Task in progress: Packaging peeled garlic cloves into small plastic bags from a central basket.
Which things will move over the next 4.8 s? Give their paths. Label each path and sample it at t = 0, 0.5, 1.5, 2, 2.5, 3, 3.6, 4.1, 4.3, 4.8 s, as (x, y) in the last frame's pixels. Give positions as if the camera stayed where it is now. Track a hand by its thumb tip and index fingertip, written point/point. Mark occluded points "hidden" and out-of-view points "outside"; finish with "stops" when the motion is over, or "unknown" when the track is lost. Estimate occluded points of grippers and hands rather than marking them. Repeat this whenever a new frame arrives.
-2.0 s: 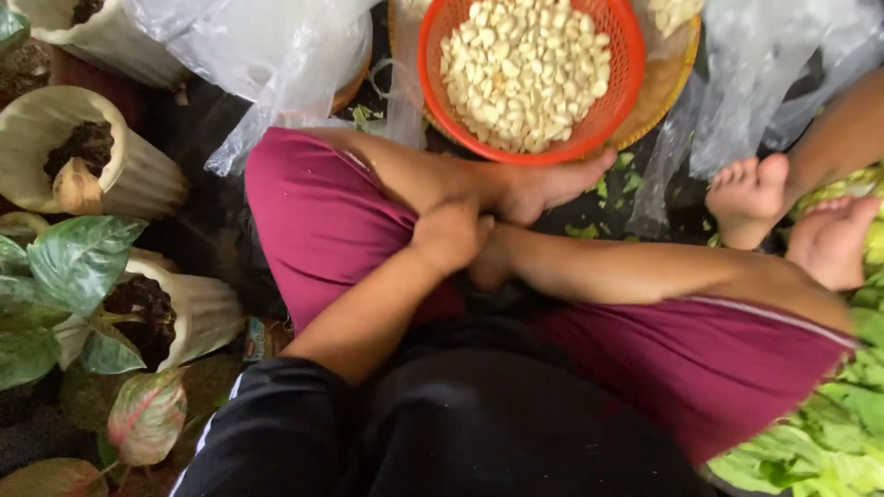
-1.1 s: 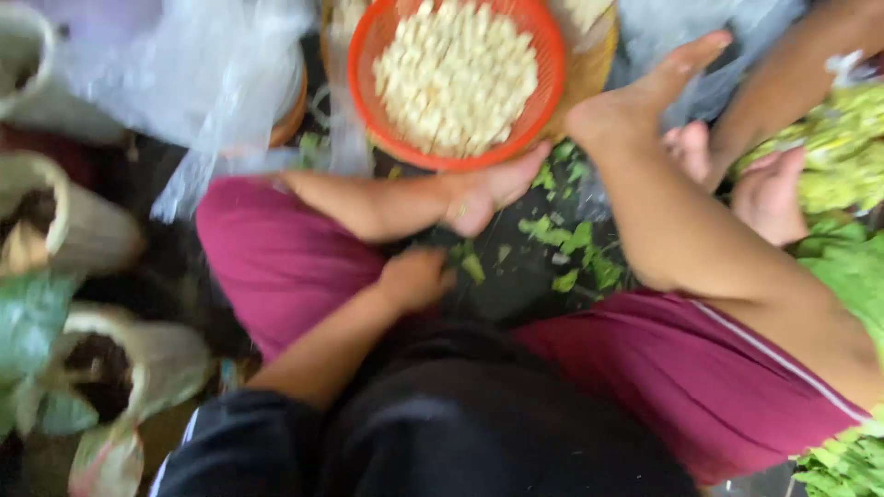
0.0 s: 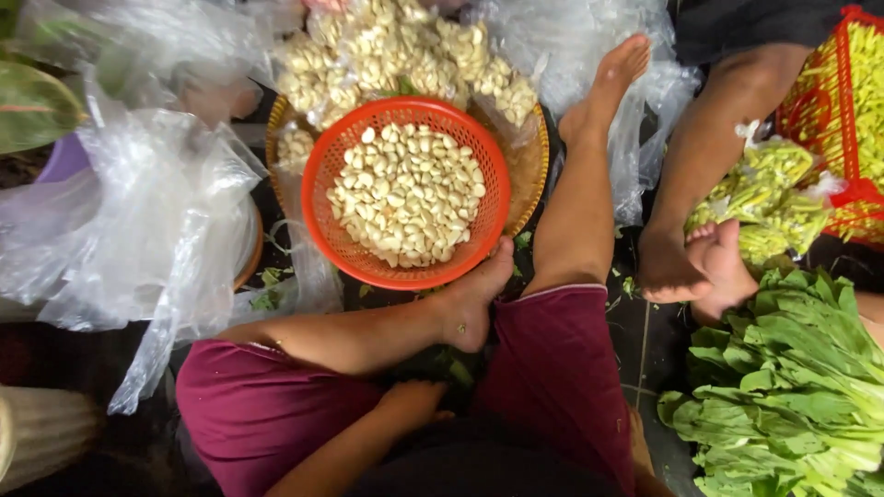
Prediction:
red plastic basket of peeled garlic: (406, 193) (406, 193) (421, 238) (428, 226) (435, 214) (405, 207) (411, 201) stops
small clear garlic bag: hidden hidden hidden hidden hidden (449, 99) (436, 328) (447, 342) (454, 350) (404, 274)
left hand: (445, 418)/(437, 397) (445, 418)/(439, 395) (450, 319)/(447, 319) unknown
right hand: (641, 45)/(650, 41) (642, 34)/(660, 26) (475, 61)/(486, 40) (294, 25)/outside (368, 57)/(360, 26) (445, 49)/(452, 47) (426, 250)/(456, 268) (451, 206)/(487, 226) (495, 174)/(517, 194) (417, 314)/(411, 306)

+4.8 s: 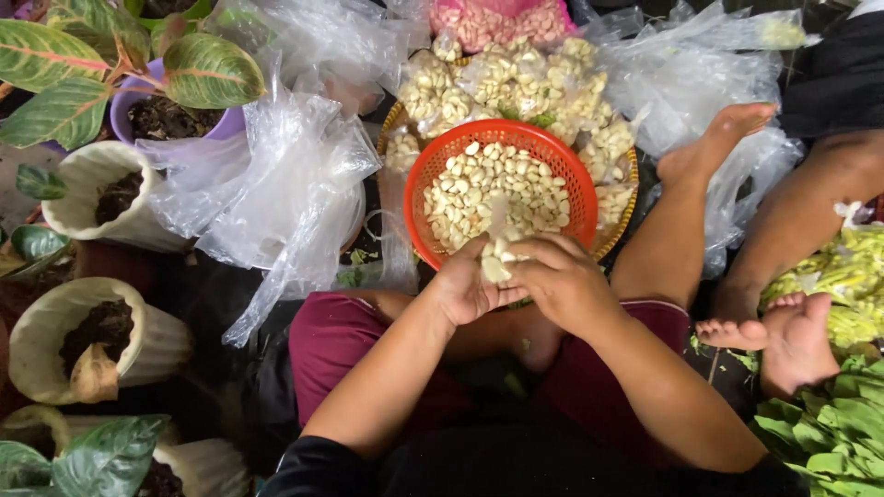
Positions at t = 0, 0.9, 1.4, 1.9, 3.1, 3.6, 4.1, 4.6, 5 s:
small clear garlic bag: (499, 251) (529, 178) (526, 151) (494, 189) (457, 186) (507, 209) (498, 207) (494, 178) (471, 184)
small clear garlic bag: (612, 203) (612, 203) (612, 203) hidden (485, 258) (510, 273) (502, 277) (506, 257) (519, 275)
left hand: (485, 230)/(515, 250) (428, 233)/(447, 233) (429, 234)/(437, 226) (491, 240)/(481, 209) (490, 245)/(475, 223) (501, 266)/(496, 253) (491, 269)/(490, 250) (492, 260)/(482, 221) (494, 256)/(481, 235)
right hand: (512, 280)/(509, 272) (569, 140)/(564, 140) (586, 101)/(572, 74) (535, 134)/(527, 124) (491, 237)/(500, 225) (535, 213)/(536, 226) (525, 229)/(514, 219) (513, 236)/(512, 237) (507, 220)/(513, 223)

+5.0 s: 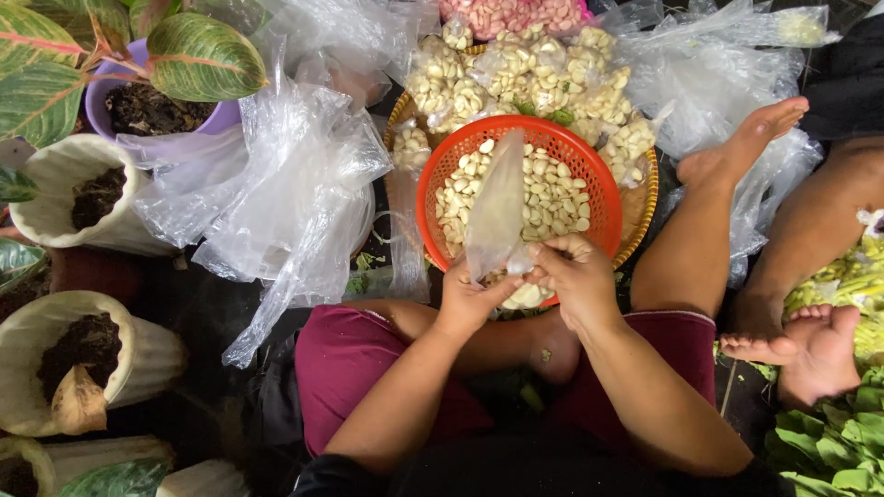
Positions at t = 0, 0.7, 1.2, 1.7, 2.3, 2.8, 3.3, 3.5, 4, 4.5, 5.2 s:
small clear garlic bag: (496, 207) (464, 212) (508, 210) (513, 212) (469, 200) (481, 198) (561, 237) (526, 219) (483, 200) (481, 199) (417, 205)
small clear garlic bag: (526, 287) (512, 306) (502, 308) (493, 313) (493, 290) (497, 294) (497, 299) (501, 302) (499, 292) (520, 275) (492, 259)
left hand: (522, 285)/(506, 262) (505, 254)/(503, 259) (512, 276)/(499, 279) (501, 277)/(489, 287) (491, 268)/(489, 275) (496, 271)/(491, 279) (500, 281)/(495, 276) (497, 284)/(495, 284) (499, 269)/(497, 275) (506, 275)/(511, 265) (458, 230)/(481, 242)
right hand: (536, 247)/(541, 249) (515, 285)/(515, 265) (520, 279)/(517, 269) (514, 284)/(518, 294) (508, 280)/(511, 262) (515, 276)/(513, 283) (522, 284)/(528, 286) (523, 274)/(518, 278) (506, 270)/(506, 266) (562, 232)/(562, 235) (512, 262)/(523, 250)

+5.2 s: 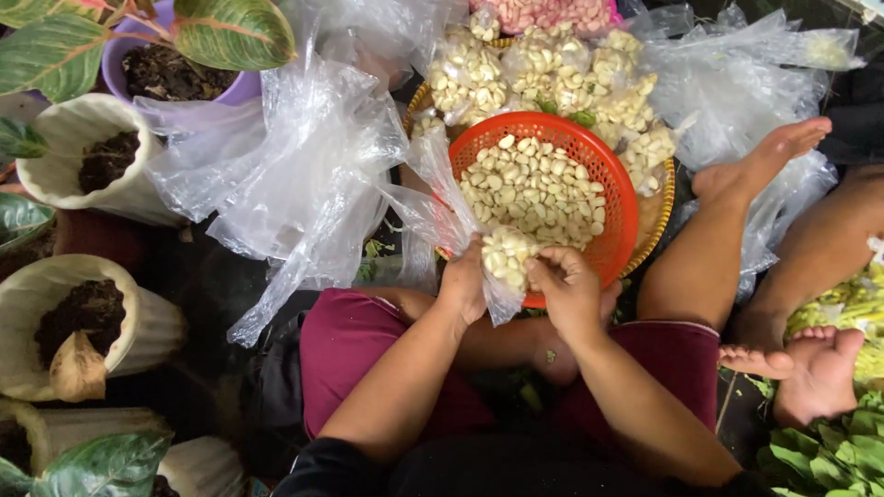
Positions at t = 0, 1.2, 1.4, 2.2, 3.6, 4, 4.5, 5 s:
small clear garlic bag: (435, 200) (436, 232) (435, 230) (426, 217) (433, 209) (462, 266) (491, 230) (493, 240)
small clear garlic bag: (508, 260) (615, 172) (622, 150) (576, 125) (464, 192) (529, 254) (501, 239) (499, 242)
small clear garlic bag: (649, 152) (649, 152) (649, 152) (649, 152) (659, 180) (550, 295) (547, 292) (548, 277)
left hand: (475, 229)/(495, 242) (477, 248)/(488, 238) (477, 252)/(488, 241) (487, 252)/(485, 248) (503, 266)/(500, 269) (552, 317)/(551, 280) (515, 257)/(544, 273) (516, 260)/(553, 269)
right hand: (526, 265)/(538, 254) (714, 108)/(705, 107) (740, 59)/(732, 71) (675, 80)/(649, 69) (663, 197)/(671, 198) (576, 279)/(576, 271) (587, 274)/(594, 246) (564, 267)/(564, 267)

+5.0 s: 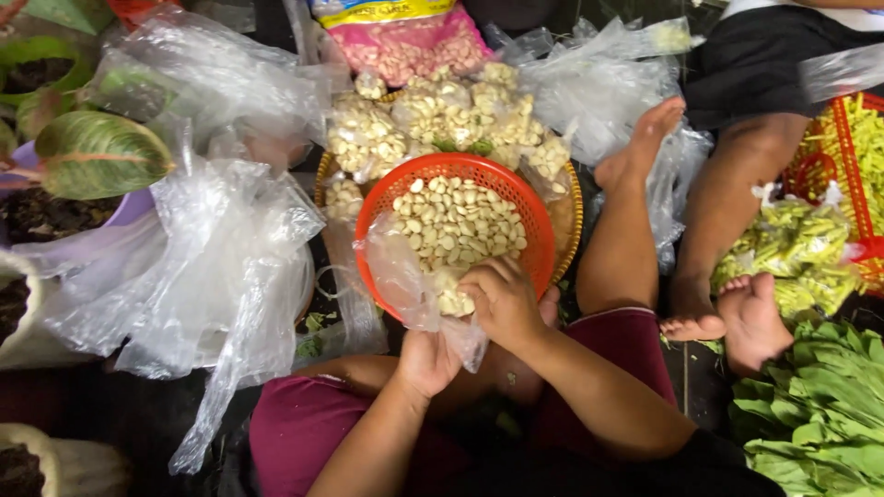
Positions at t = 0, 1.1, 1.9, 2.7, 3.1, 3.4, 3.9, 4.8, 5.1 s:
small clear garlic bag: (398, 276) (364, 242) (366, 286) (335, 289) (276, 307) (267, 317) (292, 299) (354, 282) (340, 267)
small clear garlic bag: (403, 276) (363, 235) (372, 279) (343, 278) (284, 301) (275, 310) (301, 291) (371, 258) (352, 258)
small clear garlic bag: (453, 294) (473, 189) (426, 294) (424, 279) (439, 276) (439, 271) (461, 237) (398, 260) (381, 259)
left hand: (423, 287)/(462, 282) (408, 296)/(416, 297) (436, 306)/(414, 291) (414, 292)/(408, 282) (359, 282)/(369, 281) (333, 280)/(328, 278) (369, 284)/(354, 277) (432, 305)/(432, 296) (416, 300)/(418, 290)
right hand: (457, 283)/(459, 282) (528, 121)/(507, 116) (432, 262)/(423, 266) (437, 257)/(426, 257) (482, 264)/(480, 257) (497, 305)/(509, 267) (514, 256)/(518, 256) (470, 195)/(455, 198) (553, 185)/(560, 179)

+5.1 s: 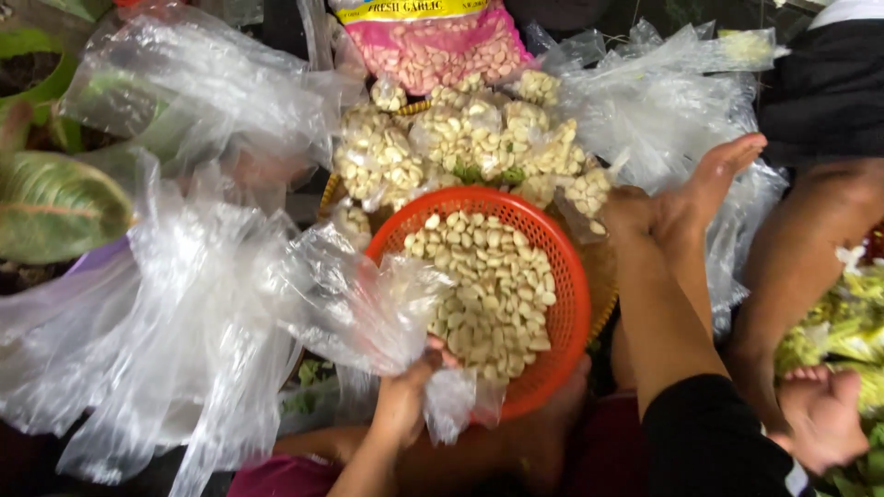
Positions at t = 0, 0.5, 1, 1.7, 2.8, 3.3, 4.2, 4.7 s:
small clear garlic bag: (352, 311) (363, 306) (389, 333) (406, 319) (367, 337) (392, 330) (357, 310) (367, 311)
small clear garlic bag: (366, 301) (376, 298) (419, 319) (428, 299) (378, 330) (398, 324) (363, 303) (378, 299)
small clear garlic bag: (401, 297) (402, 289) (442, 304) (445, 270) (389, 321) (407, 317) (377, 296) (393, 288)
small clear garlic bag: (587, 191) (594, 179) (529, 377) (487, 456) (456, 384) (471, 387) (455, 304) (405, 333)
left hand: (437, 356)/(440, 343) (442, 347)/(441, 332) (480, 372)/(473, 361) (481, 400)/(480, 364) (434, 346)/(462, 334) (455, 350)/(478, 336) (428, 344)/(434, 329) (441, 348)/(434, 341)
right hand: (606, 199)/(615, 192) (609, 170)/(616, 165) (515, 361)/(529, 341) (564, 370)/(599, 406) (497, 353)/(502, 339) (557, 306)/(551, 321) (658, 125)/(646, 132) (509, 232)/(501, 227)

